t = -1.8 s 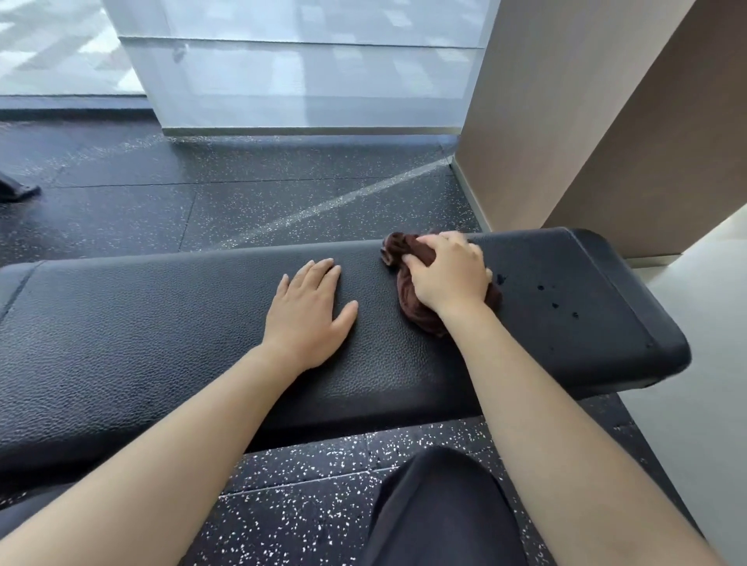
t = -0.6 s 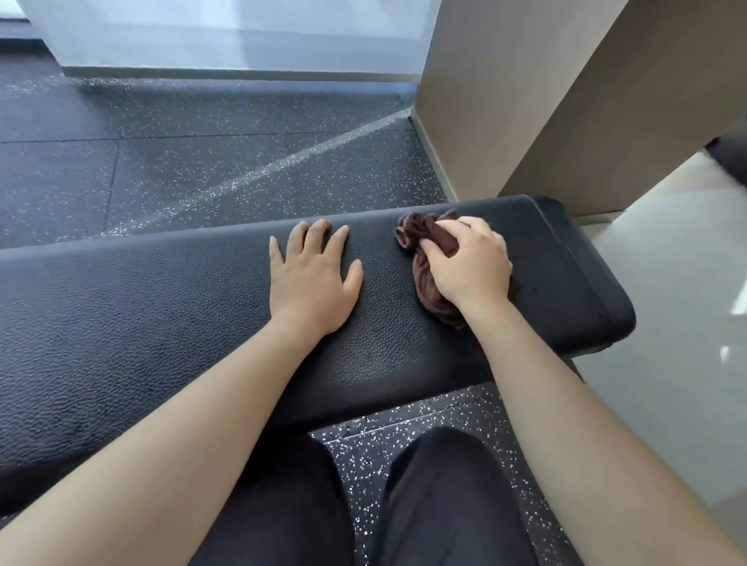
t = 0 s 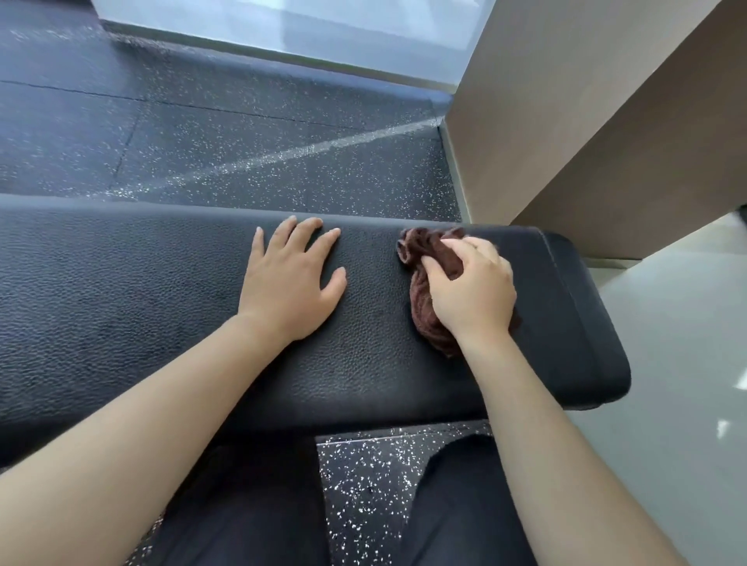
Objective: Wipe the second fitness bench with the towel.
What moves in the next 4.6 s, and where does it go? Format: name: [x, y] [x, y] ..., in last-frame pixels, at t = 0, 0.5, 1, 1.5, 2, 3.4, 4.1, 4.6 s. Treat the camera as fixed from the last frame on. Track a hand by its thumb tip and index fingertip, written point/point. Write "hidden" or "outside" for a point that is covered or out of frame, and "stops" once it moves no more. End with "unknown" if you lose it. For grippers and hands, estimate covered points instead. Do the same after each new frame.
brown towel: [432, 282] [491, 259] [508, 259] [545, 283] [570, 337] [468, 261] [483, 246] [494, 226]
left hand: [341, 267]/[333, 227] [407, 261]/[387, 225] [448, 256]/[425, 223] [489, 260]/[469, 220] [486, 259]/[464, 223] [403, 243]/[404, 213] [396, 228]/[393, 205] [414, 224]/[399, 224]
right hand: [426, 254]/[436, 241] [487, 232]/[490, 222] [512, 231]/[516, 221] [545, 256]/[551, 244] [560, 324]/[565, 307] [451, 254]/[466, 230] [468, 238]/[480, 225] [477, 217]/[492, 216]

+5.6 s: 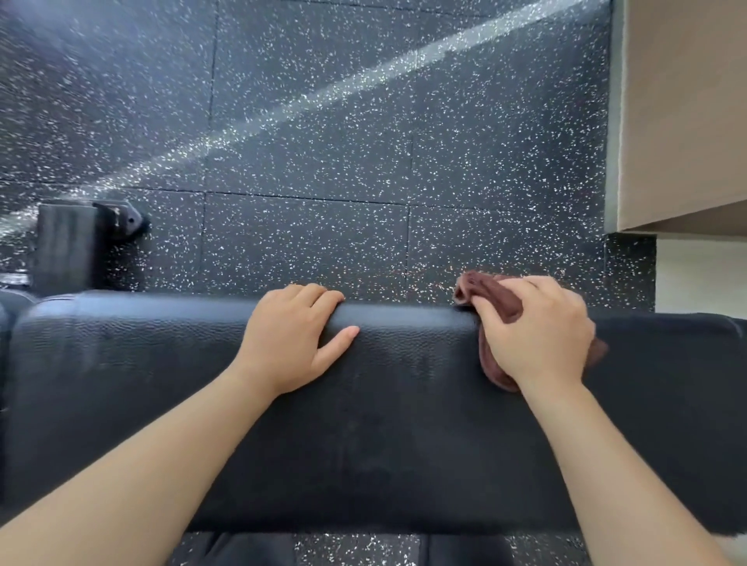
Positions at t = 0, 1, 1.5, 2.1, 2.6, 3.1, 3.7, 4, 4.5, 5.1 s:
brown towel: [500, 315] [334, 341] [289, 322] [128, 305] [57, 305] outside outside outside outside outside
left hand: [353, 325]/[331, 305] [259, 331]/[252, 300] [226, 335]/[223, 294] [17, 349]/[46, 299] outside outside outside outside outside outside
right hand: [478, 296]/[492, 286] [316, 347]/[330, 322] [269, 313]/[287, 295] [103, 293]/[126, 276] [32, 296]/[56, 276] outside outside outside outside outside

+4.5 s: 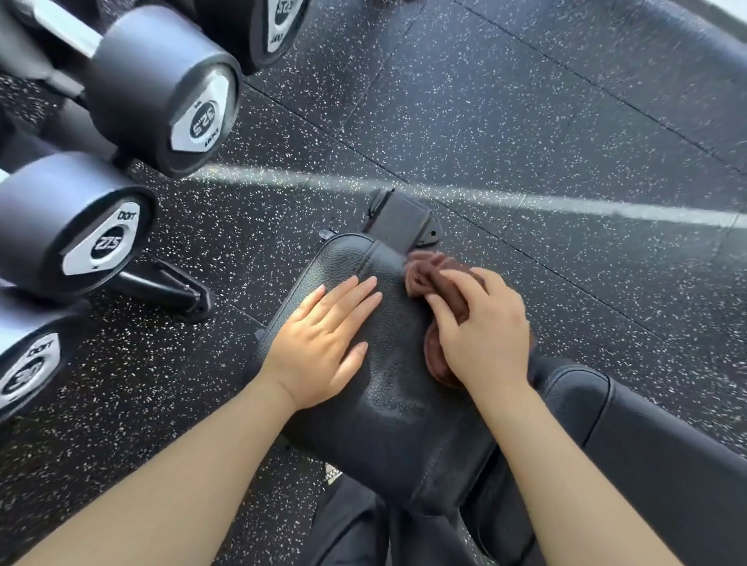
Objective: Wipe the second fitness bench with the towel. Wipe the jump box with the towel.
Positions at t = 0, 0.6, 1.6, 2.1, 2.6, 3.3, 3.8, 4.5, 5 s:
brown towel: [448, 306] [469, 358] outside hidden hidden hidden hidden hidden hidden
left hand: [362, 340]/[372, 291] [380, 354]/[387, 303] outside/[530, 418] unknown
right hand: [429, 295]/[440, 275] [445, 363]/[461, 335] outside unknown

